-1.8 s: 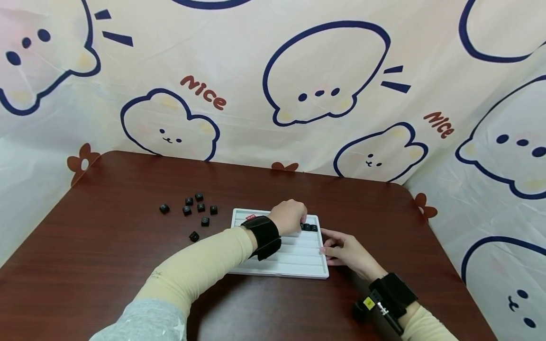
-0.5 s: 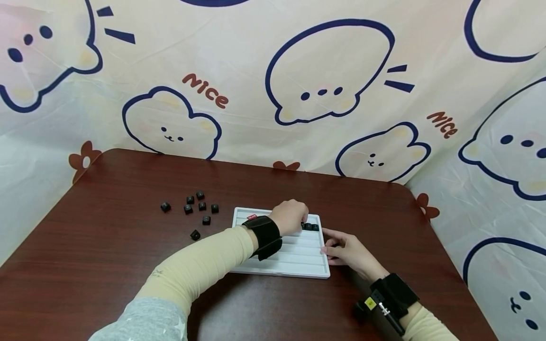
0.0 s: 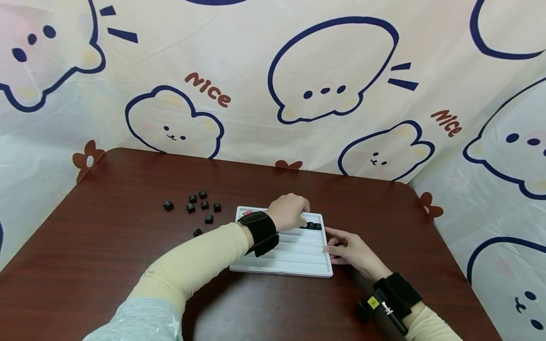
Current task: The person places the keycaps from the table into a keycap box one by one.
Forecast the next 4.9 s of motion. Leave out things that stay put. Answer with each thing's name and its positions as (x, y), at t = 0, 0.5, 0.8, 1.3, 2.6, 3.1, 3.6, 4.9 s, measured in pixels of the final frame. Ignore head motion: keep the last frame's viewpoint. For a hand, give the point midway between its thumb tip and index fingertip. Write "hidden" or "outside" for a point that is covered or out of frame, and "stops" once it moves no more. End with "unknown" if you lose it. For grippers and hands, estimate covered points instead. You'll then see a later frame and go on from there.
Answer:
black keycap: (209, 219) hidden hidden hidden (211, 218) (212, 219) (215, 218) (241, 218)
left hand: (316, 219) (295, 205) (275, 203) (228, 217) (221, 221) (222, 221) (226, 220) (253, 221)

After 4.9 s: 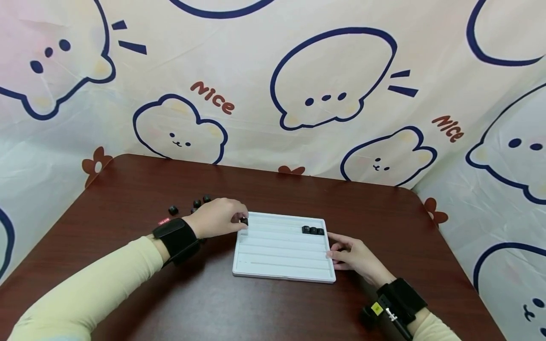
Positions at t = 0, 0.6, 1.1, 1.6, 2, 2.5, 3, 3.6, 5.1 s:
black keycap: (244, 222) (265, 222) (279, 223) (288, 224) (292, 226) (296, 226) stops
left hand: (255, 225) (276, 227) (291, 229) (300, 229) (303, 230) (306, 230) (308, 230) (309, 230) (302, 217)

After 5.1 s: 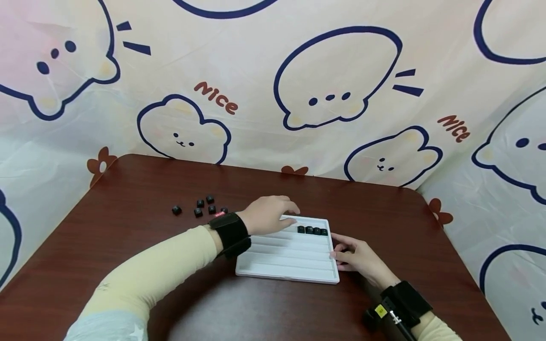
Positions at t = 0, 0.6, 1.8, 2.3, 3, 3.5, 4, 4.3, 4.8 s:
black keycap: (205, 236) (205, 236) (205, 236) (206, 230) (212, 225) (231, 222) (255, 219) (266, 220) (280, 222)
left hand: (305, 218) (246, 217) (217, 239) (218, 232) (227, 229) (245, 225) (268, 224) (279, 223) (293, 225)

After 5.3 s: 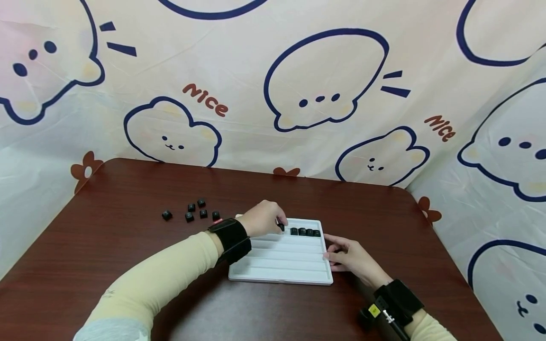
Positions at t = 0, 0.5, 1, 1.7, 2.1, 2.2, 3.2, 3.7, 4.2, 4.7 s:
left hand: (293, 231) (295, 230) (296, 232) (297, 231) (297, 231) (298, 232) (296, 232) (297, 232) (299, 227) (287, 215)

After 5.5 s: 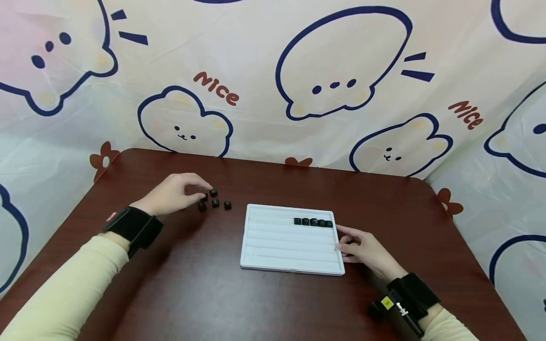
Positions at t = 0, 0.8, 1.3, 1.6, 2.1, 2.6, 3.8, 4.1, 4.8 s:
black keycap: hidden (180, 203) (180, 204) (182, 204) (187, 204) (195, 201) (237, 206) (244, 207) (262, 212)
left hand: (217, 194) (191, 204) (192, 205) (194, 205) (198, 206) (207, 203) (248, 208) (256, 209) (273, 214)

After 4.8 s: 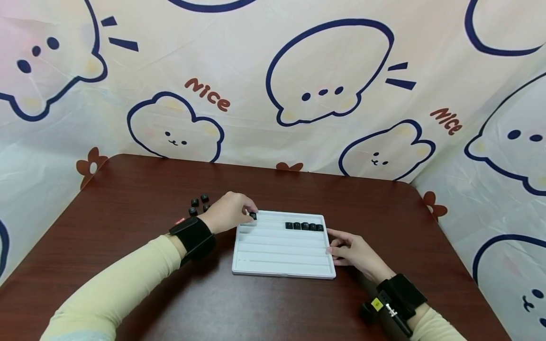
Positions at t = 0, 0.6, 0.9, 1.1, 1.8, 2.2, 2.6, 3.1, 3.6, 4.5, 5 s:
black keycap: (253, 216) (264, 219) (270, 220) (273, 220) (278, 222) stops
left hand: (264, 217) (275, 221) (282, 222) (284, 222) (290, 226) (291, 225) (293, 225) (293, 225) (292, 225) (285, 210) (251, 194)

